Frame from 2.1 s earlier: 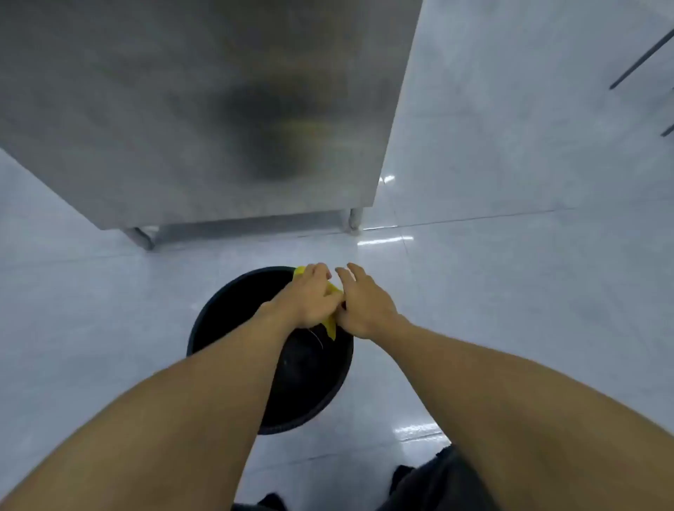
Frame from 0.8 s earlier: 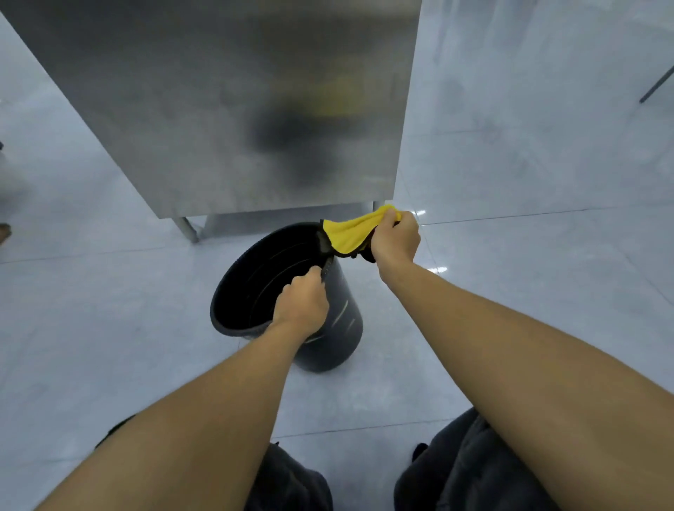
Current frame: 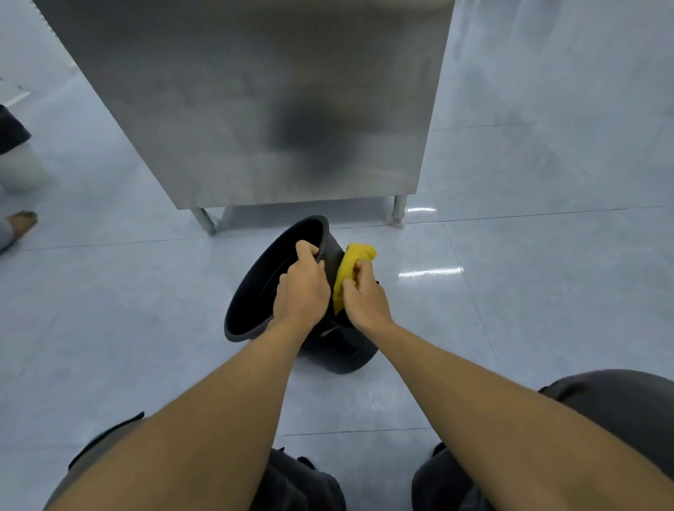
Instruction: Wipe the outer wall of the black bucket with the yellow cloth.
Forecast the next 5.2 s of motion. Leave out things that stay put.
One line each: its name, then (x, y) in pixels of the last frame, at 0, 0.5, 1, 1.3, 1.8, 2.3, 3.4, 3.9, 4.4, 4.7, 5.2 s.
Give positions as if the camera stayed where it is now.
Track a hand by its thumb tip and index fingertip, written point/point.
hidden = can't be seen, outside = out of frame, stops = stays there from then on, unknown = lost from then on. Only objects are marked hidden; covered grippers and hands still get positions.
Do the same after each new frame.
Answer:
black bucket: (303, 297) (302, 295) (308, 305) (310, 306) (311, 306) (311, 300) (317, 289) (316, 293) (316, 293) (311, 301) (314, 302)
yellow cloth: (353, 272) (351, 274) (331, 266) (376, 296) (339, 270) (353, 276) (344, 266) (333, 261) (369, 280) (323, 263) (356, 278)
left hand: (319, 259)/(313, 256) (303, 255)/(296, 248) (295, 252)/(290, 249) (285, 255)/(281, 250) (295, 258)/(287, 236) (290, 271)/(280, 234) (300, 268)/(290, 249) (303, 263)/(288, 227) (297, 272)/(285, 243) (296, 271)/(284, 245) (301, 277)/(293, 250)
right hand: (349, 278)/(349, 273) (346, 288)/(344, 265) (322, 284)/(320, 255) (374, 307)/(372, 288) (309, 286)/(308, 263) (344, 295)/(346, 277) (332, 284)/(332, 269) (319, 281)/(317, 263) (358, 293)/(358, 276) (314, 273)/(307, 259) (345, 284)/(345, 266)

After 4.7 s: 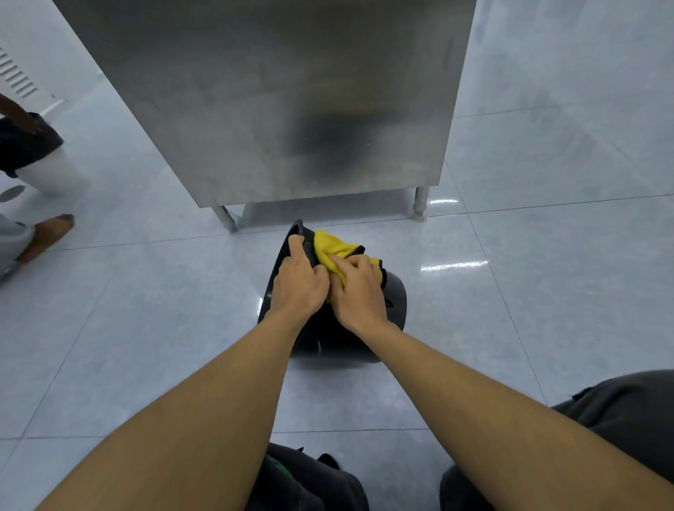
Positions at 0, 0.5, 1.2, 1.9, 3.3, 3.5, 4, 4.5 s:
yellow cloth: (343, 258) (378, 273) (390, 282) (395, 280) (394, 280) (384, 279) (389, 282) (355, 263)
left hand: (316, 267)/(303, 241) (321, 274)/(312, 246) (310, 268)/(308, 242) (315, 263)/(302, 228) (313, 275)/(299, 240) (318, 272)/(304, 234) (316, 278)/(289, 235) (322, 271)/(300, 231)
right hand: (334, 269)/(327, 254) (367, 280)/(366, 262) (380, 288)/(380, 270) (390, 295)/(392, 275) (389, 295)/(388, 276) (365, 291)/(367, 271) (378, 296)/(382, 275) (342, 280)/(342, 259)

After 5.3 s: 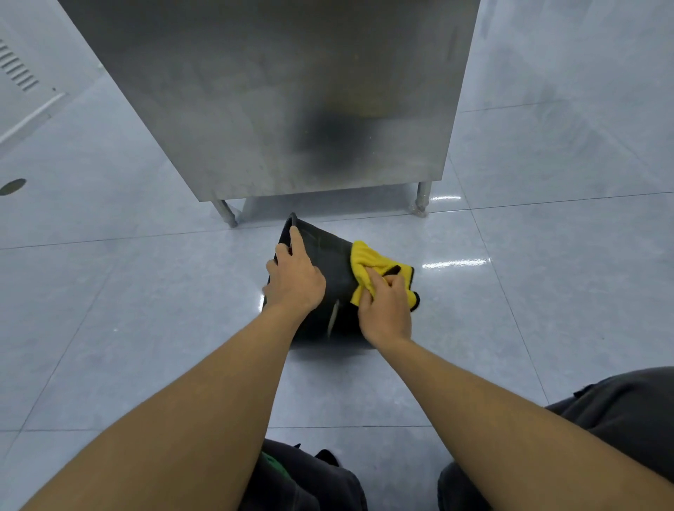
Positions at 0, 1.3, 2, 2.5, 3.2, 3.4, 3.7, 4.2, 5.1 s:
yellow cloth: (379, 271) (347, 261) (349, 262) (393, 282) (399, 283) (372, 273) (375, 272) (366, 270) (355, 265)
left hand: (310, 267)/(290, 228) (314, 269)/(302, 249) (319, 265)/(294, 233) (319, 268)/(297, 225) (314, 264)/(297, 228) (319, 265)/(300, 224) (315, 268)/(300, 249) (321, 262)/(306, 225) (322, 269)/(305, 235)
right hand: (367, 285)/(367, 265) (331, 281)/(330, 257) (337, 283)/(334, 258) (383, 295)/(381, 276) (392, 297)/(391, 282) (351, 295)/(350, 268) (363, 293)/(363, 266) (347, 294)/(342, 266) (340, 286)/(338, 257)

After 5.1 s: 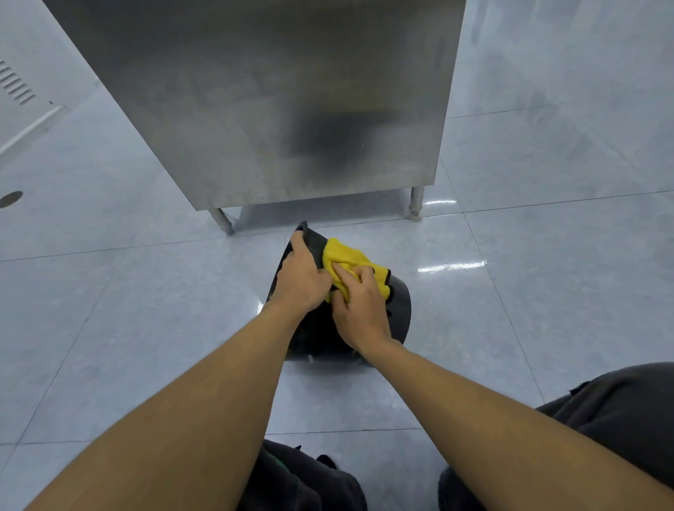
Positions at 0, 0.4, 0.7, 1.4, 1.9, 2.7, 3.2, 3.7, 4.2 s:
black bucket: (337, 299) (343, 293) (339, 292) (333, 294) (337, 292) (339, 289) (339, 291) (337, 289) (339, 282)
yellow cloth: (354, 267) (407, 289) (358, 268) (352, 272) (392, 286) (397, 286) (401, 284) (354, 269) (394, 283)
left hand: (321, 271)/(304, 238) (325, 265)/(312, 227) (323, 271)/(305, 238) (316, 265)/(295, 236) (314, 273)/(295, 227) (320, 277)/(297, 231) (325, 275)/(296, 228) (329, 276)/(300, 225) (318, 269)/(304, 237)
right hand: (340, 288)/(336, 260) (397, 301)/(401, 282) (337, 291)/(337, 263) (337, 297)/(331, 269) (380, 301)/(380, 278) (379, 294)/(387, 279) (388, 299)/(392, 279) (339, 297)/(333, 267) (380, 300)/(387, 283)

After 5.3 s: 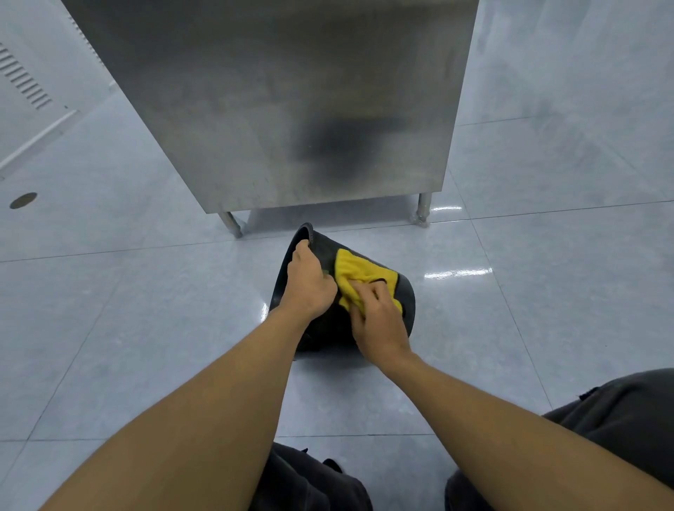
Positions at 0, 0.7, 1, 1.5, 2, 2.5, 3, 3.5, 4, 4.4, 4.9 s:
black bucket: (341, 294) (342, 302) (343, 302) (343, 298) (344, 303) (346, 300) (346, 310) (345, 304) (348, 297) (337, 309) (338, 306)
yellow cloth: (364, 278) (362, 278) (406, 293) (364, 281) (372, 282) (412, 293) (363, 280) (396, 289) (413, 293) (361, 282) (400, 295)
left hand: (322, 279)/(307, 245) (321, 273)/(305, 252) (317, 279)/(297, 247) (322, 278)/(309, 259) (327, 275)/(304, 238) (326, 283)/(305, 242) (327, 279)/(308, 263) (335, 278)/(305, 249) (333, 286)/(309, 239) (330, 275)/(301, 251) (325, 286)/(293, 238)
right hand: (353, 304)/(349, 281) (346, 303)/(344, 277) (398, 309)/(400, 299) (348, 305)/(347, 277) (347, 294)/(349, 277) (399, 301)/(406, 290) (346, 295)/(345, 276) (371, 296)/(374, 277) (398, 299)/(404, 288) (344, 300)/(341, 275) (389, 309)/(391, 296)

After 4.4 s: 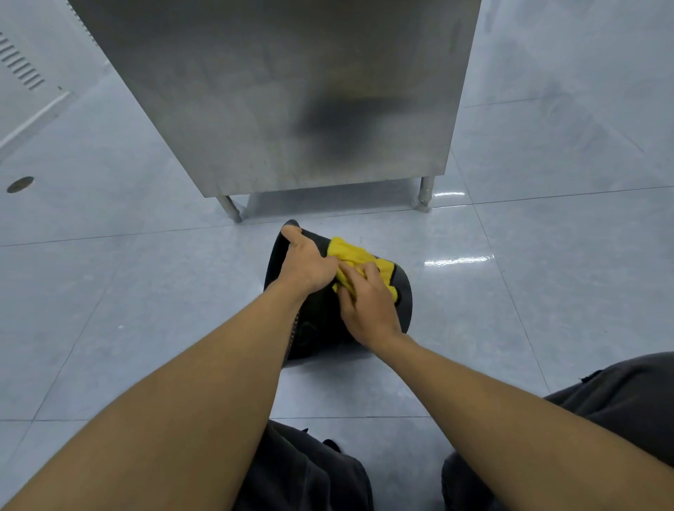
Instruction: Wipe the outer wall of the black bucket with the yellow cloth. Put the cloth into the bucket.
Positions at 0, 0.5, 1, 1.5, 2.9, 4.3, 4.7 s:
black bucket: (336, 293) (337, 290) (339, 278) (340, 294) (340, 295) (342, 271) (346, 274)
yellow cloth: (360, 266) (400, 279) (383, 268) (361, 264) (376, 271) (385, 201) (376, 227)
left hand: (329, 259)/(299, 234) (324, 269)/(292, 221) (328, 274)/(297, 219) (333, 266)/(301, 240) (332, 265)/(293, 221) (361, 277)/(372, 259) (374, 311)/(377, 306)
right hand: (344, 284)/(340, 259) (389, 293)/(391, 280) (366, 283)/(370, 261) (344, 282)/(342, 257) (356, 287)/(356, 261) (390, 210)/(391, 191) (389, 216)/(387, 204)

